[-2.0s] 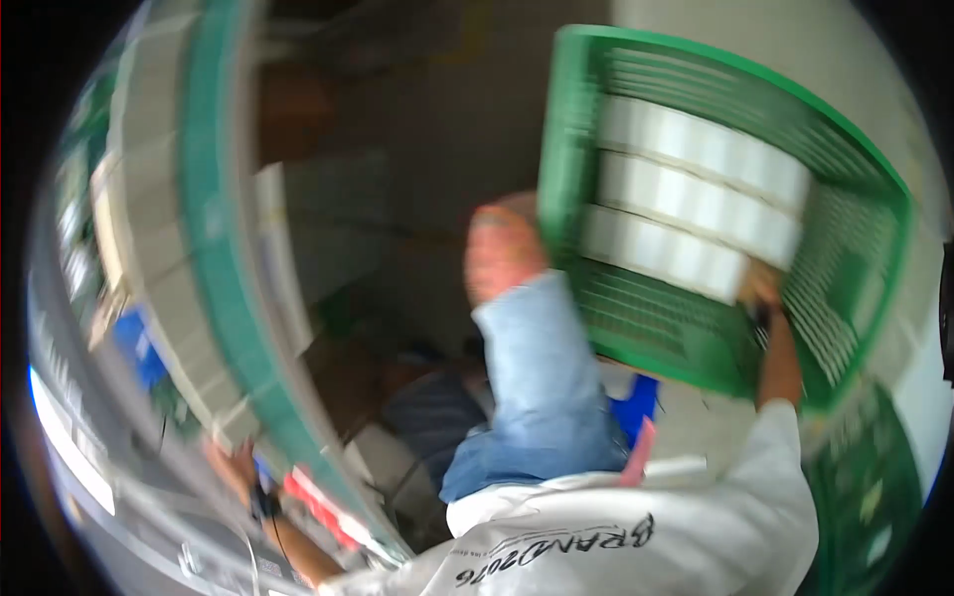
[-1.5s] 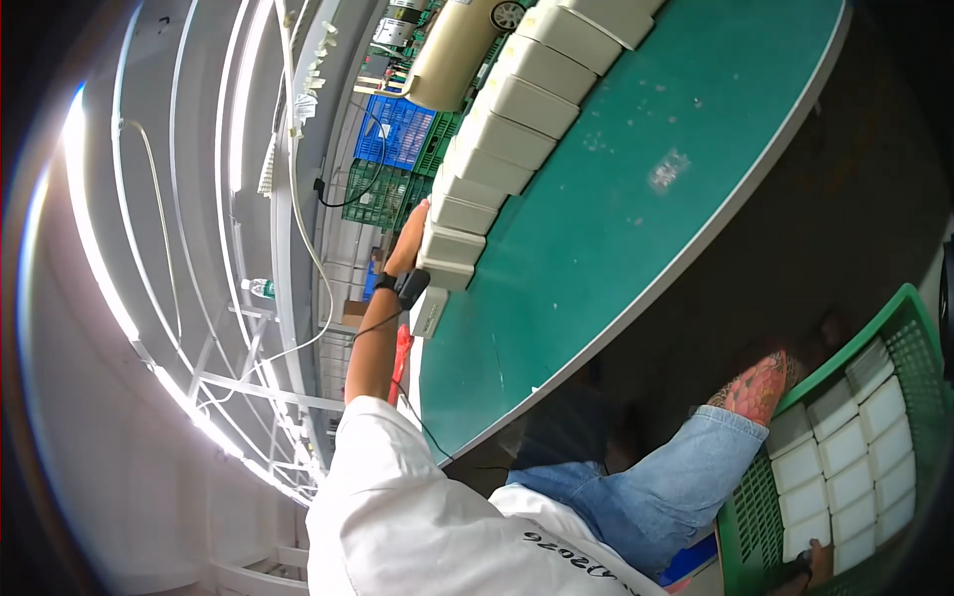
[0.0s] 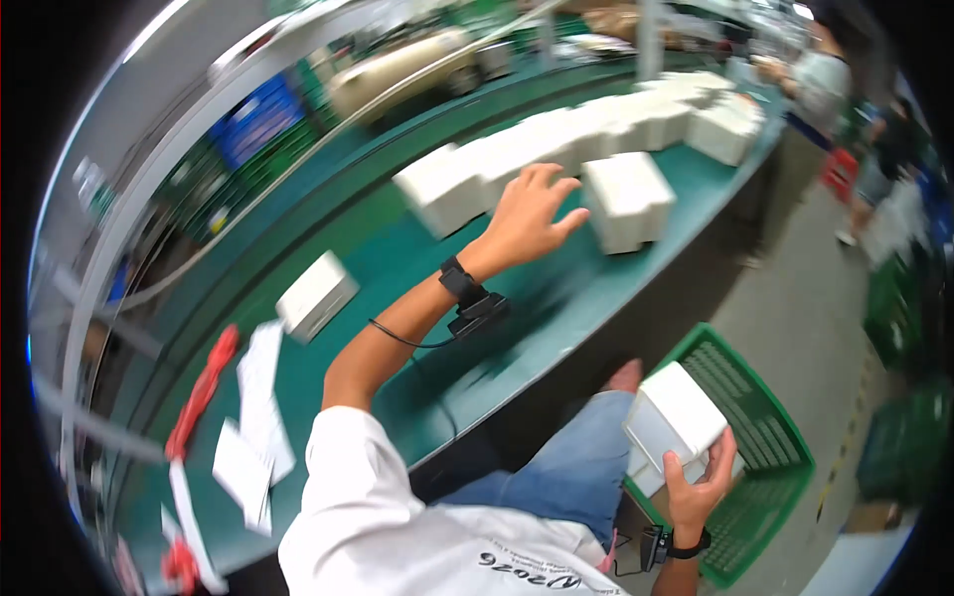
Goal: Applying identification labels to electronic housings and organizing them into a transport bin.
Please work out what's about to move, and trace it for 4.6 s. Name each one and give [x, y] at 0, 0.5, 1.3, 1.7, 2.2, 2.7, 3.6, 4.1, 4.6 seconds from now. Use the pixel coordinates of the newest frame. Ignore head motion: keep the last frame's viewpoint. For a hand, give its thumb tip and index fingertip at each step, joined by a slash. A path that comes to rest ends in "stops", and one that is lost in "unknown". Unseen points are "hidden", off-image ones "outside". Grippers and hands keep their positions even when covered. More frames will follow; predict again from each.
cream plastic housing: [316, 295] [307, 323] hidden hidden [403, 299] [289, 331] [289, 354] stops
cream plastic housing: [674, 416] [383, 296] [378, 268] [399, 265] [431, 261] [359, 277] [348, 304] stops
cream plastic housing: [640, 476] [640, 476] [640, 476] [615, 502] [670, 459] [445, 323] [406, 259] stops
cream plastic housing: [625, 457] [625, 457] [625, 457] [625, 457] [625, 457] hidden hidden [597, 488] [628, 470]
left hand: [562, 205]/[549, 175] [314, 335]/[299, 311] [351, 307]/[349, 275] [418, 323]/[404, 293] [502, 337]/[490, 302] [364, 298]/[350, 267] [332, 342]/[327, 311] [509, 336]/[493, 294] [530, 338]/[531, 297]
right hand: [665, 458]/[713, 424] [416, 320]/[382, 294] [700, 480]/[696, 483] [624, 493]/[625, 506] [675, 465]/[687, 462] [475, 339]/[445, 313] [650, 341]/[650, 326] [612, 474]/[616, 487] [647, 463]/[653, 475]

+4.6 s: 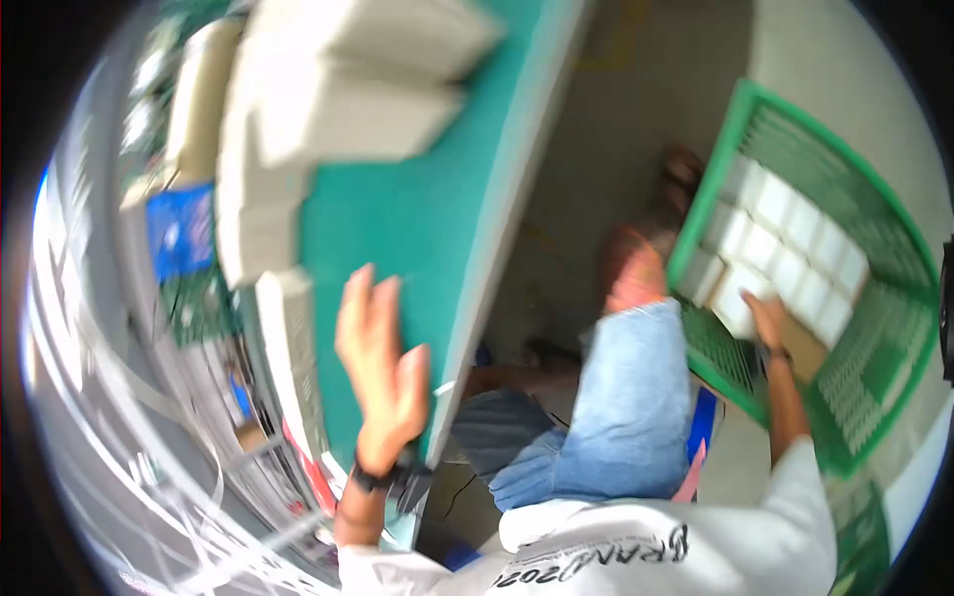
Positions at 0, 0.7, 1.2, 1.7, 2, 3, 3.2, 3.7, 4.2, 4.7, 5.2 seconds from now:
cream plastic housing: [741, 298] [365, 421] [329, 435] [317, 475] [355, 430] [333, 383] hidden hidden hidden hidden hidden
cream plastic housing: [701, 276] [705, 279] [708, 281] [706, 289] [523, 491] hidden hidden hidden hidden hidden hidden
cream plastic housing: [724, 229] [724, 229] [724, 229] [724, 229] [724, 229] [724, 229] [724, 229] [724, 229] [723, 236] [719, 260] [717, 270]
cream plastic housing: [759, 249] [759, 249] [759, 249] [759, 249] [759, 249] [759, 249] [759, 249] [750, 273] [748, 285] [748, 285] [742, 310]
left hand: [432, 338]/[400, 276] [333, 486]/[325, 463] [331, 460]/[313, 445] [342, 479]/[319, 468] [356, 469]/[332, 458] [345, 414]/[317, 388] [394, 368]/[358, 313] [369, 377]/[331, 329] [336, 405]/[309, 359] [355, 401]/[320, 357] [346, 401]/[316, 356]
right hand: [758, 298]/[770, 308] [590, 443]/[584, 442] [706, 289]/[722, 291] [732, 288]/[754, 292] [602, 476]/[569, 469] [817, 305]/[818, 311] [786, 301]/[784, 308] [721, 269]/[731, 248] [721, 251]/[732, 228] [722, 275]/[728, 252] [718, 278]/[734, 278]

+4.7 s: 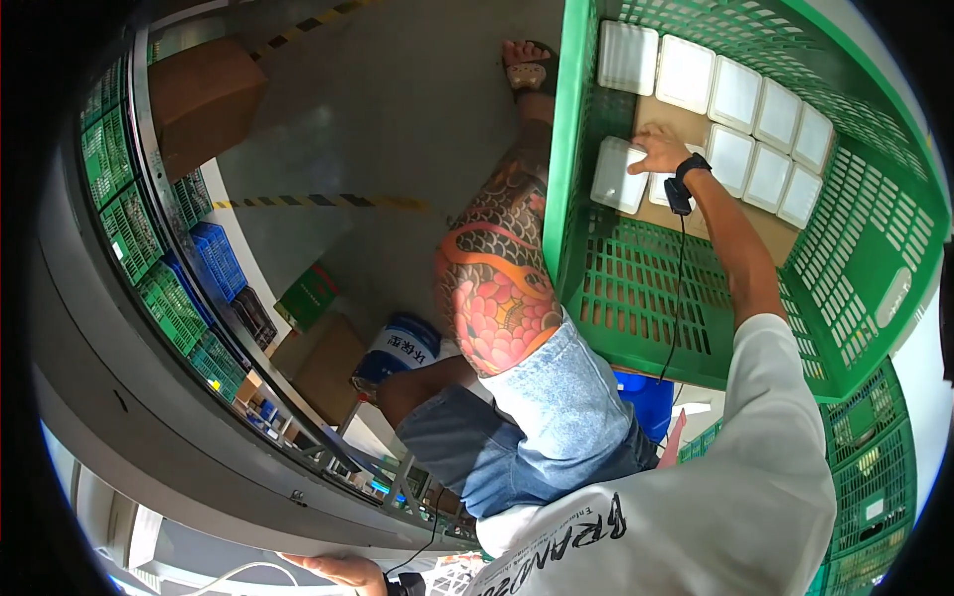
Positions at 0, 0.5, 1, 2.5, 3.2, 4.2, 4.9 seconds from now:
cream plastic housing: [619, 174] [620, 187] [621, 190] outside outside hidden hidden
cream plastic housing: [671, 182] [671, 211] [673, 218] [300, 593] [268, 546] hidden hidden
cream plastic housing: [727, 159] [727, 159] [727, 159] hidden hidden [735, 165] [674, 146]
cream plastic housing: [766, 177] [766, 177] [766, 177] [766, 177] [766, 177] [766, 177] [710, 196]
left hand: [302, 561]/[266, 527] [298, 563]/[264, 527] [300, 565]/[264, 529] [383, 553]/[370, 532] [398, 555]/[361, 551] [328, 534]/[279, 498] [318, 552]/[271, 518]
right hand: [633, 175]/[633, 140] [630, 180]/[651, 168] [635, 190]/[655, 178] [292, 566]/[295, 586] [313, 519]/[268, 522] [721, 178]/[735, 159] [690, 178]/[705, 160]

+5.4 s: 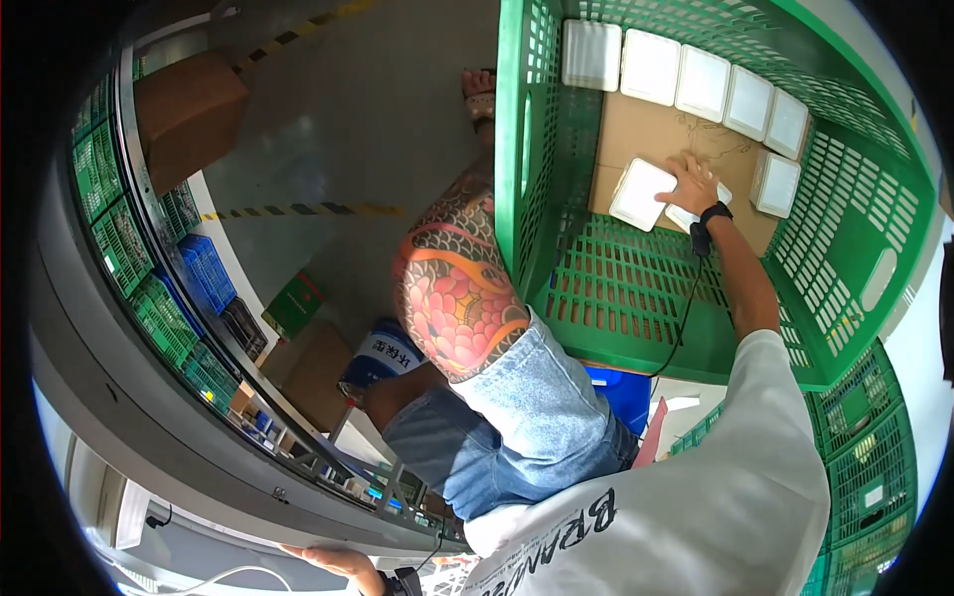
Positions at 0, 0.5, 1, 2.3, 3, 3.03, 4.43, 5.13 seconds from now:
cream plastic housing: [641, 194] [620, 195] [584, 185] [597, 184] outside outside [343, 567] [332, 570]
cream plastic housing: [698, 206] [678, 208] [635, 200] [656, 212] outside outside [287, 528] [301, 531]
left hand: [303, 555]/[268, 522] [302, 555]/[271, 526] [296, 559]/[266, 533] [306, 552]/[271, 523] outside/[342, 581] outside/[351, 580] [400, 547]/[370, 550] [388, 542]/[369, 543]
right hand: [661, 196]/[670, 163] [651, 183]/[668, 155] [613, 181]/[626, 154] [613, 193]/[635, 178] outside outside [361, 540]/[292, 548] [331, 530]/[294, 540]

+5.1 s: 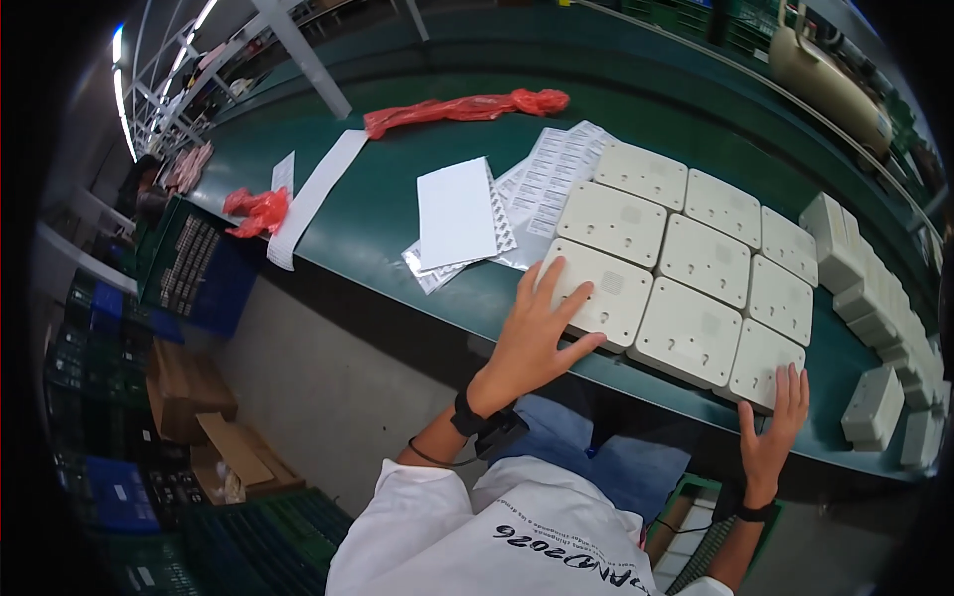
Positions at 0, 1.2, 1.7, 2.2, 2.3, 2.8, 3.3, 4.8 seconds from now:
sheet of printed labels: [555, 179] [638, 298] [636, 313] [624, 317] [598, 314] [565, 320] [564, 323] [596, 319]
small white printed label: hidden [636, 417] [677, 424] [704, 449] [718, 437] [765, 389] [761, 392] [770, 383]
left hand: [591, 332]/[583, 282] [577, 271]/[582, 244] [649, 393]/[665, 379] [648, 379]/[653, 353] [634, 370]/[637, 339] [590, 368]/[593, 336] [589, 370]/[591, 334] [619, 395]/[638, 370]
right hand: [751, 405]/[778, 371] [655, 361]/[662, 314] [692, 429]/[710, 408] [736, 432]/[752, 425] [788, 411]/[798, 406] [777, 383]/[780, 379] [773, 386]/[775, 385] [676, 399]/[684, 373]

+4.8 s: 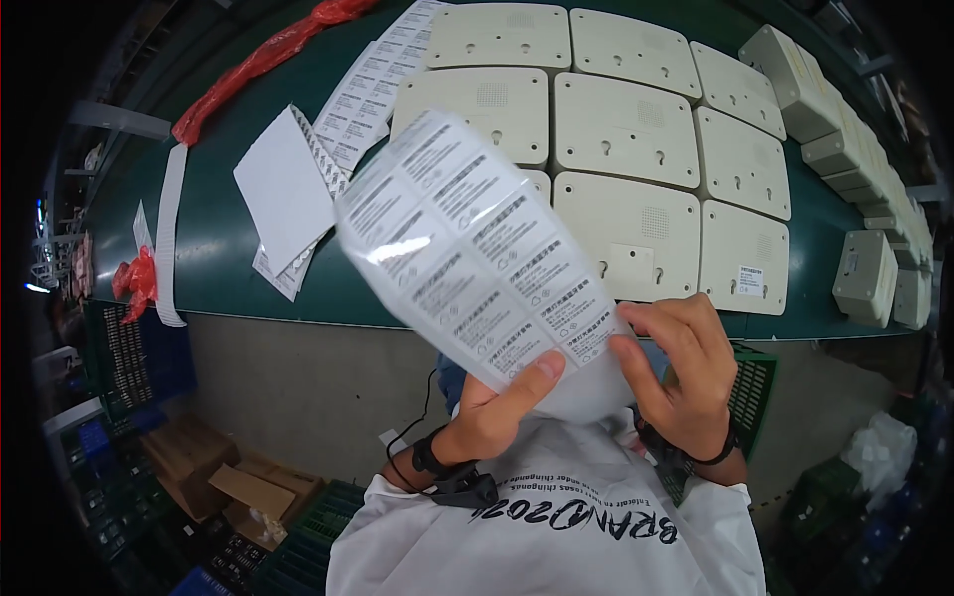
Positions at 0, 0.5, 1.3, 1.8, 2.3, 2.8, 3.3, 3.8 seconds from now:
sheet of printed labels: [480, 268] [472, 275] [393, 291] [411, 293] [419, 295] [418, 295] [397, 303] [391, 315]
small white printed label: [596, 337] [587, 342] [643, 286] [634, 266] stops
small white printed label: [574, 305] [574, 305] [574, 305] [574, 305] [574, 305] [574, 305] [574, 305] [461, 335]
left hand: [545, 365]/[563, 318] [538, 341]/[561, 307] [421, 318]/[427, 269] [417, 315]/[427, 272] [414, 315]/[426, 273] [417, 317]/[426, 272] [400, 327]/[401, 277] [448, 361]/[461, 322]
right hand: [628, 343]/[630, 315] [613, 337]/[612, 322] [670, 275]/[679, 266] [651, 255]/[656, 248] [649, 254]/[654, 249] [644, 259]/[658, 250] [664, 251]/[684, 238] [519, 343]/[502, 312]

